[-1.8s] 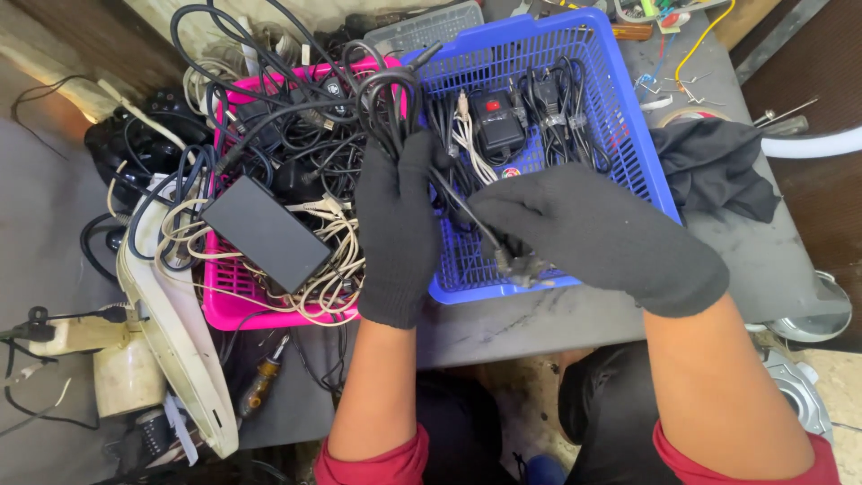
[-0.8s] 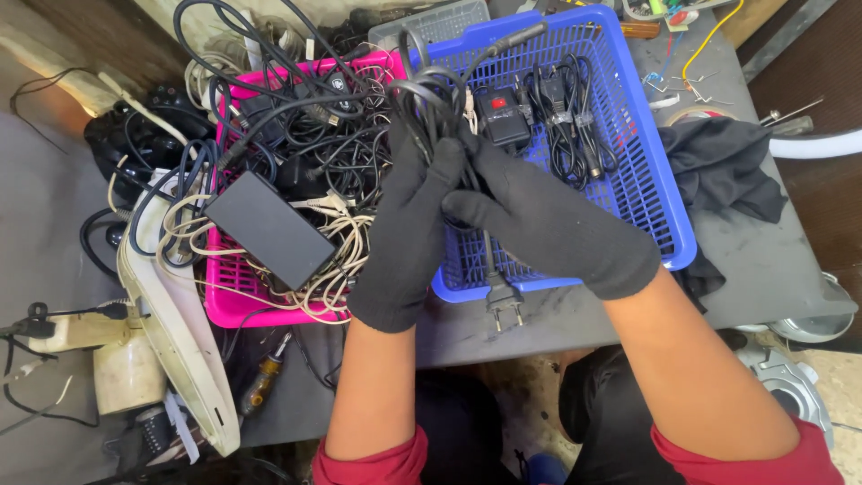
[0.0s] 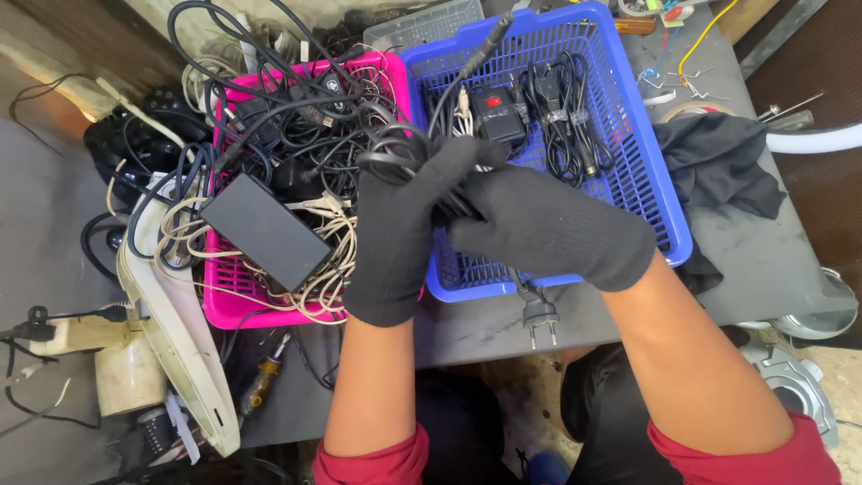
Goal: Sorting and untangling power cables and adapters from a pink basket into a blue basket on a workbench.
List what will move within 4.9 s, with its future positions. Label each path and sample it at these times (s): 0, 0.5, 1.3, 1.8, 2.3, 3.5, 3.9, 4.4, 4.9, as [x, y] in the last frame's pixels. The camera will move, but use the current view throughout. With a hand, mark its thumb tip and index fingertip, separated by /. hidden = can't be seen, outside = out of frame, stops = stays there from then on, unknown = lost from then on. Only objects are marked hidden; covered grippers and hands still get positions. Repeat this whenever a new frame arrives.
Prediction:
black power cord with two-pin plug: [444, 191] [430, 188] [479, 169] [506, 181] [513, 190] [476, 149] [482, 156] [485, 153] [489, 154]
left hand: [460, 135]/[449, 135] [428, 124]/[436, 148] [376, 127]/[377, 95] [489, 196]/[516, 142] [494, 180]/[497, 181] [480, 172]/[453, 174] [487, 184]/[457, 179] stops
right hand: [438, 221]/[478, 231] [434, 223]/[465, 251] [468, 192]/[505, 213] [504, 200]/[519, 204] [496, 211]/[544, 232] [557, 118]/[541, 118] [566, 55]/[555, 54] [566, 96]/[565, 59] [555, 92]/[524, 110]

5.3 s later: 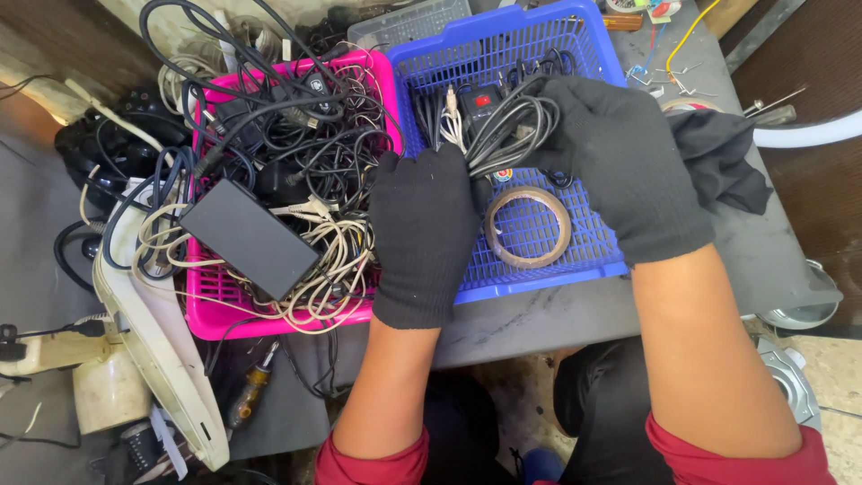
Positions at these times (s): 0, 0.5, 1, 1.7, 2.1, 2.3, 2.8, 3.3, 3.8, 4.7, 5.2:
left hand: [482, 180]/[454, 178] [479, 183]/[455, 179] [469, 177]/[460, 185] [441, 169]/[448, 176] [491, 172]/[467, 174] [499, 175]/[475, 175] [511, 176]/[478, 153] [490, 160]/[477, 177] [473, 155]/[467, 174] [469, 145]/[464, 183] [475, 151]/[468, 182]
right hand: [508, 153]/[525, 124] [540, 92]/[517, 109] [555, 80]/[526, 82] [503, 118]/[493, 72] [505, 111]/[485, 94] [501, 113]/[497, 67] [510, 111]/[485, 94] [511, 117]/[483, 82] [506, 111]/[489, 104] [498, 107]/[486, 70] [524, 83]/[496, 68]

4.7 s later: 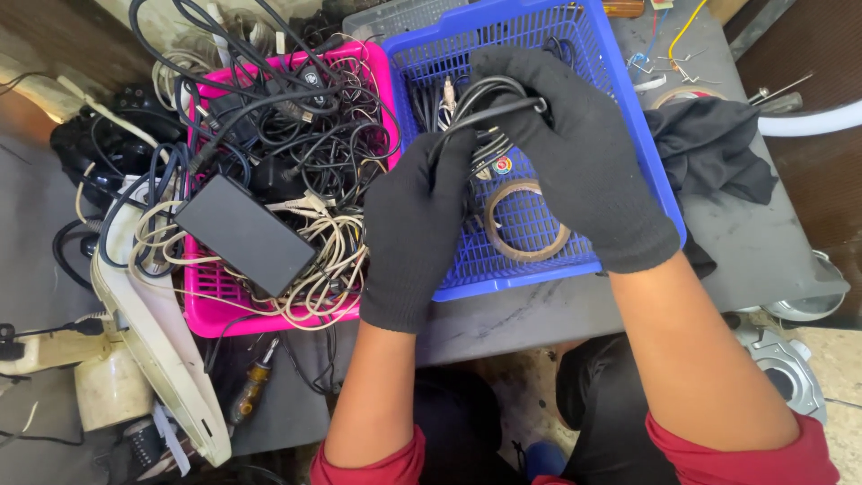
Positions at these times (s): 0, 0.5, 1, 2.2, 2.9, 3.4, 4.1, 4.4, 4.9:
left hand: [461, 140]/[457, 180] [468, 146]/[462, 178] [464, 148]/[466, 171] [467, 152]/[470, 130] [463, 151]/[468, 136] [451, 154]/[463, 139] [457, 149]/[465, 139] [459, 151]/[462, 135] [464, 152]/[454, 176]
right hand: [490, 100]/[478, 63] [516, 75]/[487, 60] [535, 118]/[488, 57] [513, 96]/[491, 92] [530, 104]/[495, 93] [495, 92]/[499, 99] [504, 94]/[499, 116] [507, 99]/[507, 126] [502, 131]/[498, 66]

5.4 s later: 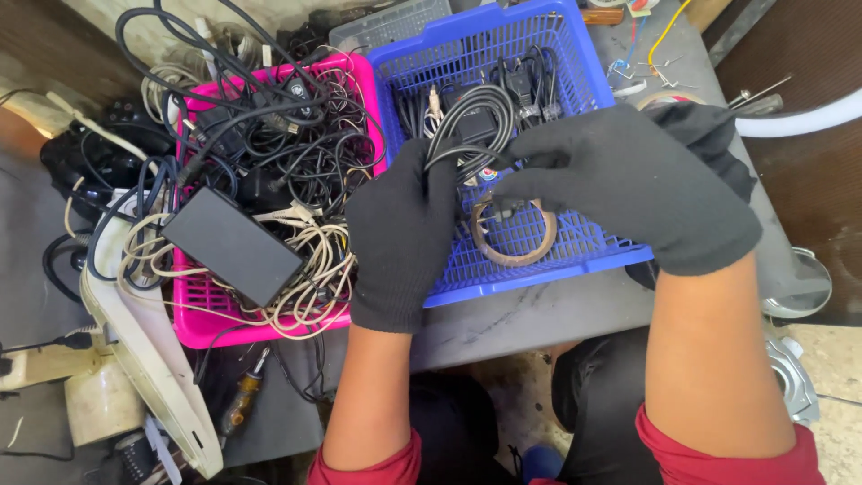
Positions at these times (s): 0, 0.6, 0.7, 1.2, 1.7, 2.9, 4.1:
left hand: [437, 164]/[433, 184] [463, 156]/[455, 173] [461, 158]/[456, 165] [462, 158]/[452, 177] [454, 155]/[450, 164] [450, 153]/[443, 152] [452, 153]/[442, 168]
right hand: [496, 189]/[528, 196] [518, 82]/[508, 83] [522, 81]/[509, 85] [511, 87]/[502, 94] [517, 103]/[499, 81] [494, 93]/[466, 92] [545, 126]/[516, 70]

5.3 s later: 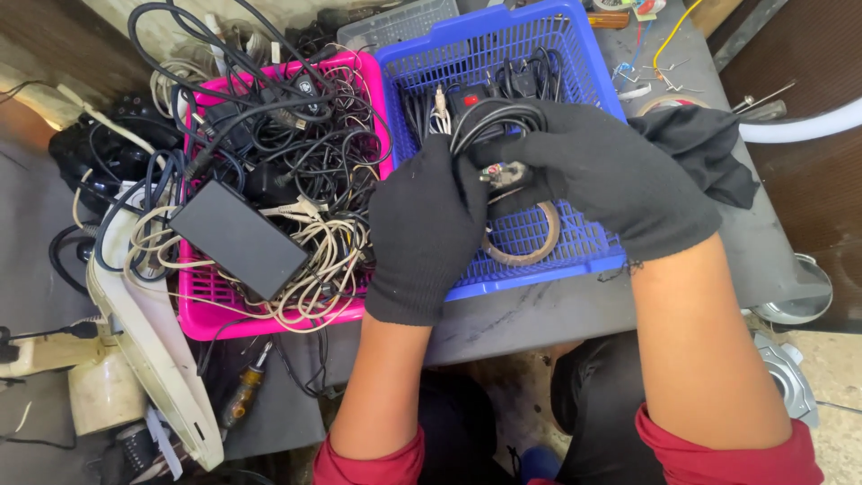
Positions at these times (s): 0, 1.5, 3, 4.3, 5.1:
black power cord with two-pin plug: [480, 154] [500, 139] [441, 139] [503, 140] [508, 143]
left hand: [463, 159]/[451, 174] [534, 158]/[493, 203] [456, 131]/[487, 173] [512, 170]/[487, 179] [518, 177]/[513, 159]
right hand: [489, 155]/[462, 140] [532, 138]/[505, 146] [486, 205]/[494, 197] [476, 116]/[480, 125] [472, 160]/[500, 98]

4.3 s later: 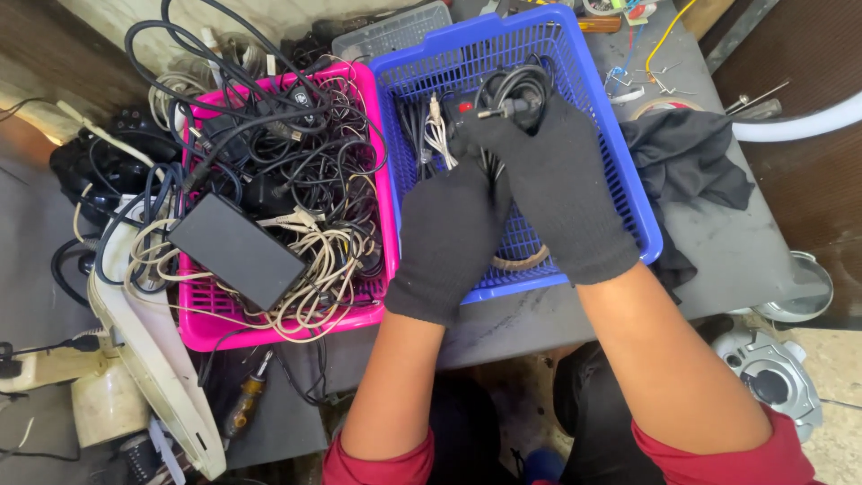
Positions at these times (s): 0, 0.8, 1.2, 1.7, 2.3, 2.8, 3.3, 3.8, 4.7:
black power cord with two-pin plug: [498, 145] [503, 149] [505, 156] [491, 154] [500, 160] [506, 159] [504, 155] [495, 158] [383, 150]
left hand: [508, 175]/[483, 184] [513, 182]/[509, 164] [518, 181]/[491, 187] [501, 178]/[484, 178] [513, 186]/[483, 221] [517, 189]/[486, 213] [515, 190]/[490, 217] [503, 191]/[507, 244] [398, 124]/[449, 211]
right hand: [470, 123]/[474, 131] [466, 166]/[493, 105] [477, 109]/[482, 74] [459, 131]/[474, 64] [472, 187]/[487, 97] [472, 163]/[501, 123] [473, 137]/[508, 99] [456, 166]/[472, 83] [478, 211]/[496, 222]

